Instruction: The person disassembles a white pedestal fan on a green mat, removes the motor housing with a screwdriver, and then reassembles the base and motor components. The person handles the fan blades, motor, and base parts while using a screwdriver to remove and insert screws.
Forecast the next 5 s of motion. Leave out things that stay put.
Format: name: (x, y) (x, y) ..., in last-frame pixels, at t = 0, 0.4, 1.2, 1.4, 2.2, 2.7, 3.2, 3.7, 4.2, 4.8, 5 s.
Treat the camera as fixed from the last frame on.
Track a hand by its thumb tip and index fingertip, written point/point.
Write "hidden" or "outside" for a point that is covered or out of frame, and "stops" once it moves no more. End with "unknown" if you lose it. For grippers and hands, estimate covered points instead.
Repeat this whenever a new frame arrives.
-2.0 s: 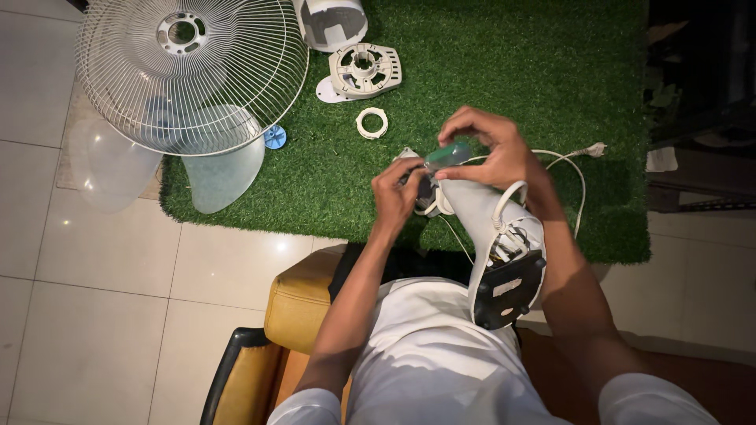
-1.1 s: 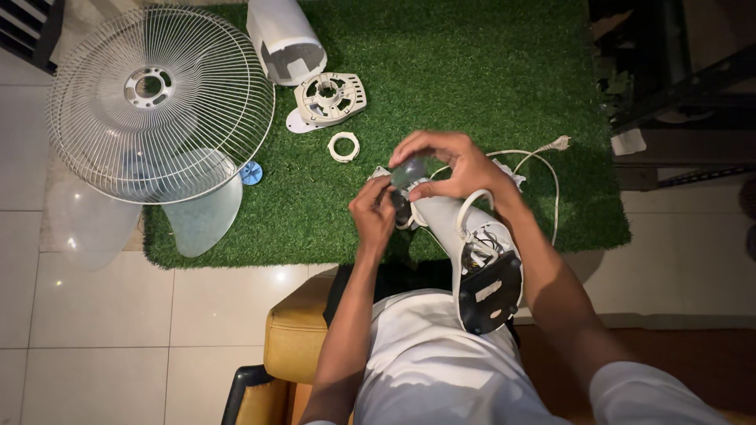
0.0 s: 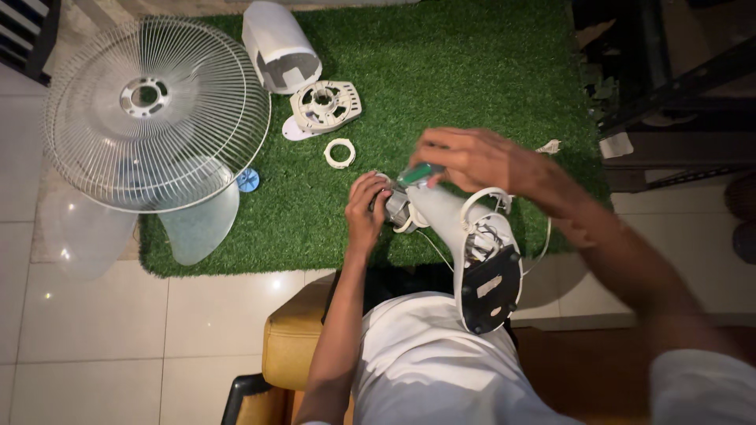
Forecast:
green-handled screwdriver: (412, 177) (411, 177) (396, 177) (398, 179) (399, 179) (401, 177) (400, 188) (397, 197) (403, 196) (420, 162) (501, 143)
white fan base with motor and cord: (463, 231) (464, 227) (473, 222) (486, 217) (486, 211) (487, 217) (482, 219) (483, 233) (498, 242) (466, 208) (465, 208)
left hand: (386, 192)/(387, 185) (396, 199)/(385, 184) (401, 197)/(377, 167) (404, 196)/(379, 165) (406, 199)/(379, 173) (403, 199)/(380, 174) (404, 206)/(384, 178) (405, 205)/(385, 182) (402, 206)/(383, 183) (399, 205)/(379, 185) (395, 203)/(376, 182)
right hand: (423, 184)/(410, 168) (436, 182)/(455, 162) (442, 171)/(410, 160) (442, 175)/(421, 160) (425, 187)/(438, 180) (403, 193)/(430, 185) (410, 198)/(438, 185) (403, 210)/(433, 203) (403, 209)/(438, 208) (436, 184)/(457, 171) (516, 170)/(521, 163)

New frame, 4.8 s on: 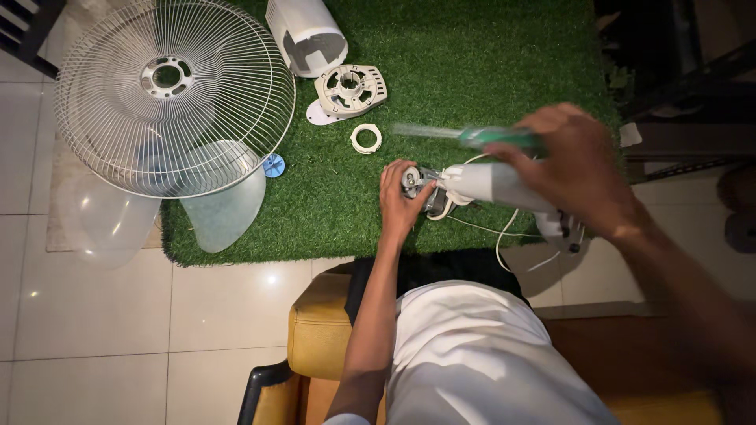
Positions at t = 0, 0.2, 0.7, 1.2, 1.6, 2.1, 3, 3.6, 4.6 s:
green-handled screwdriver: (475, 137) (565, 115) (566, 132) (570, 128) (569, 134) (560, 130) (568, 108) (576, 100) (580, 99)
white fan base with motor and cord: (506, 187) (504, 187) (503, 181) (498, 181) (497, 182) (494, 179) (500, 158) (506, 156) (507, 155)
left hand: (434, 184)/(413, 165) (430, 183)/(410, 162) (431, 182)/(406, 158) (427, 183)/(398, 161) (409, 183)/(385, 150) (410, 182)/(384, 158) (408, 176)/(393, 154) (409, 173)/(401, 146) (412, 173)/(388, 139)
right hand: (495, 160)/(512, 146) (584, 143)/(583, 136) (516, 192)/(553, 164) (507, 185)/(551, 169) (508, 202)/(551, 168) (507, 202)/(542, 169) (514, 171)/(547, 147) (525, 171)/(552, 137) (535, 167)/(555, 130)

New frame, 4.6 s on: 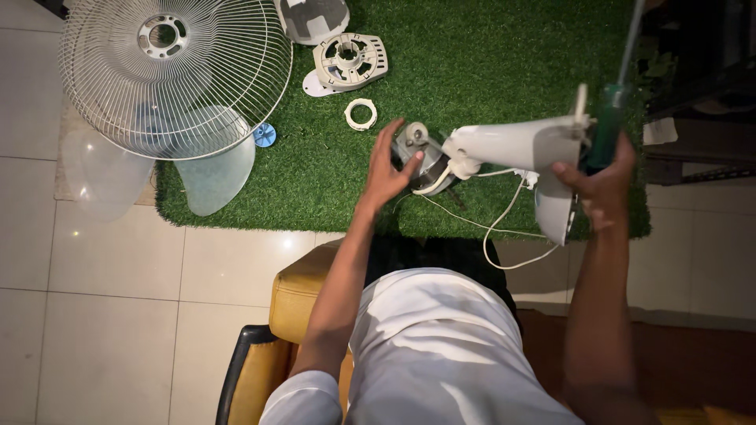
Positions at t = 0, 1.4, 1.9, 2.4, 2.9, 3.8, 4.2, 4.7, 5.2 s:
green-handled screwdriver: (618, 92) (618, 142) (576, 121) (498, 97) (497, 96) (496, 90) stops
white fan base with motor and cord: (526, 148) (556, 160) (554, 152) (575, 153) stops
left hand: (422, 156)/(401, 118) (428, 191)/(427, 171) (411, 203)/(419, 199) (399, 174)/(403, 168) (331, 139)/(303, 120) (321, 137)/(316, 136) (319, 137)/(313, 135) (308, 136)/(308, 135) (314, 131)/(311, 136)
right hand: (554, 166)/(584, 125) (592, 147)/(583, 158) (559, 150)/(572, 134) (487, 127)/(508, 107) (487, 134)/(507, 110) (486, 132)/(501, 113) (486, 130)/(499, 113) stops

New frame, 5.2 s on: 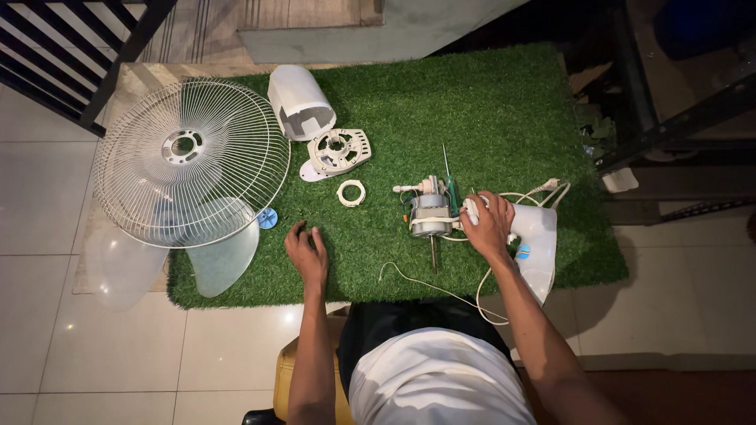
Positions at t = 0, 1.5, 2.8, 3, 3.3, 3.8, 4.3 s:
left hand: (316, 229)/(314, 234) (322, 228)/(315, 231) (321, 227)/(315, 226) (322, 228)/(316, 227) (322, 229)/(316, 228) (320, 230)/(315, 227) (343, 237)/(338, 235)
right hand: (462, 210)/(469, 196) (460, 208)/(462, 192) (462, 216)/(462, 208) (462, 217)/(461, 210) (463, 218)/(462, 210) (462, 218)/(462, 210) (449, 216)/(457, 197)

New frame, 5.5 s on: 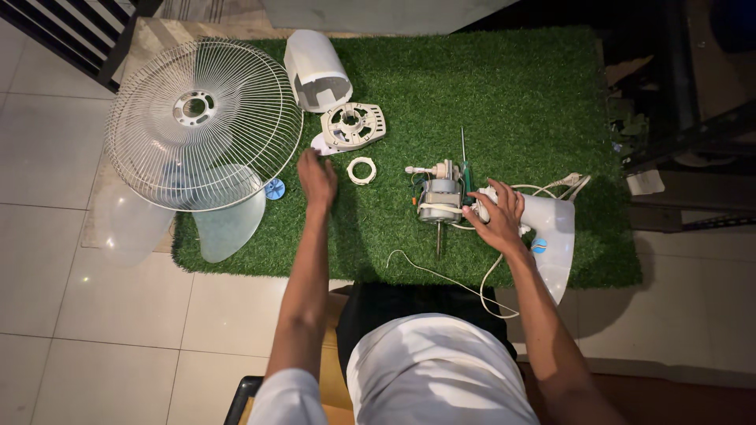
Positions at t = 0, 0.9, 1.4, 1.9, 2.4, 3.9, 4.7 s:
white fan base with motor and cord: (533, 211) (533, 211) (533, 211) (547, 217) (521, 223) (436, 253) (411, 265)
small white cover plate: (323, 144) (336, 146) (462, 255) (572, 285) (601, 300) (459, 235) (418, 256)
left hand: (329, 159)/(315, 146) (328, 168)/(325, 161) (433, 247)/(454, 237) (573, 250)/(575, 225) (571, 235)/(551, 215) (422, 250)/(446, 192) (418, 263)/(413, 209)
right hand: (463, 210)/(469, 194) (464, 214)/(469, 197) (486, 219)/(459, 225) (588, 275)/(550, 272) (631, 298)/(591, 278) (476, 243)/(490, 213) (442, 255)/(452, 222)

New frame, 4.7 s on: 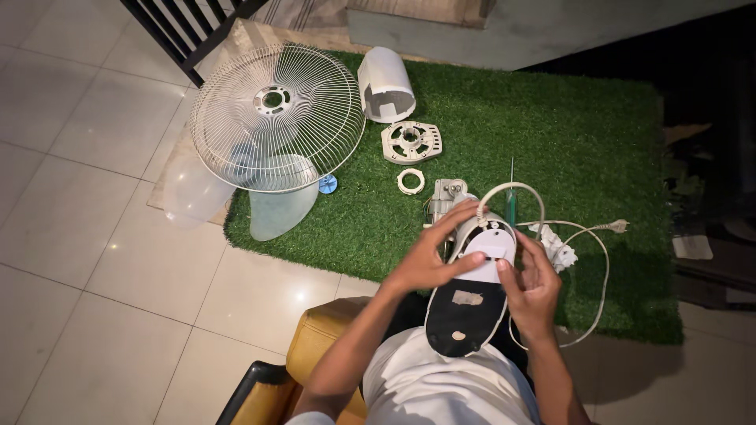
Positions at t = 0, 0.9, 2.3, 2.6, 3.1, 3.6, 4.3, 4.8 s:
left hand: (483, 262)/(483, 211) (477, 245)/(473, 215) (492, 255)/(468, 209) (493, 252)/(472, 210) (486, 242)/(472, 206) (486, 244)/(473, 212) (491, 248)/(476, 210) (483, 250)/(469, 212)
right hand: (500, 261)/(514, 232) (493, 261)/(500, 232) (493, 256)/(501, 233) (493, 255)/(503, 230) (492, 243)/(489, 215) stops

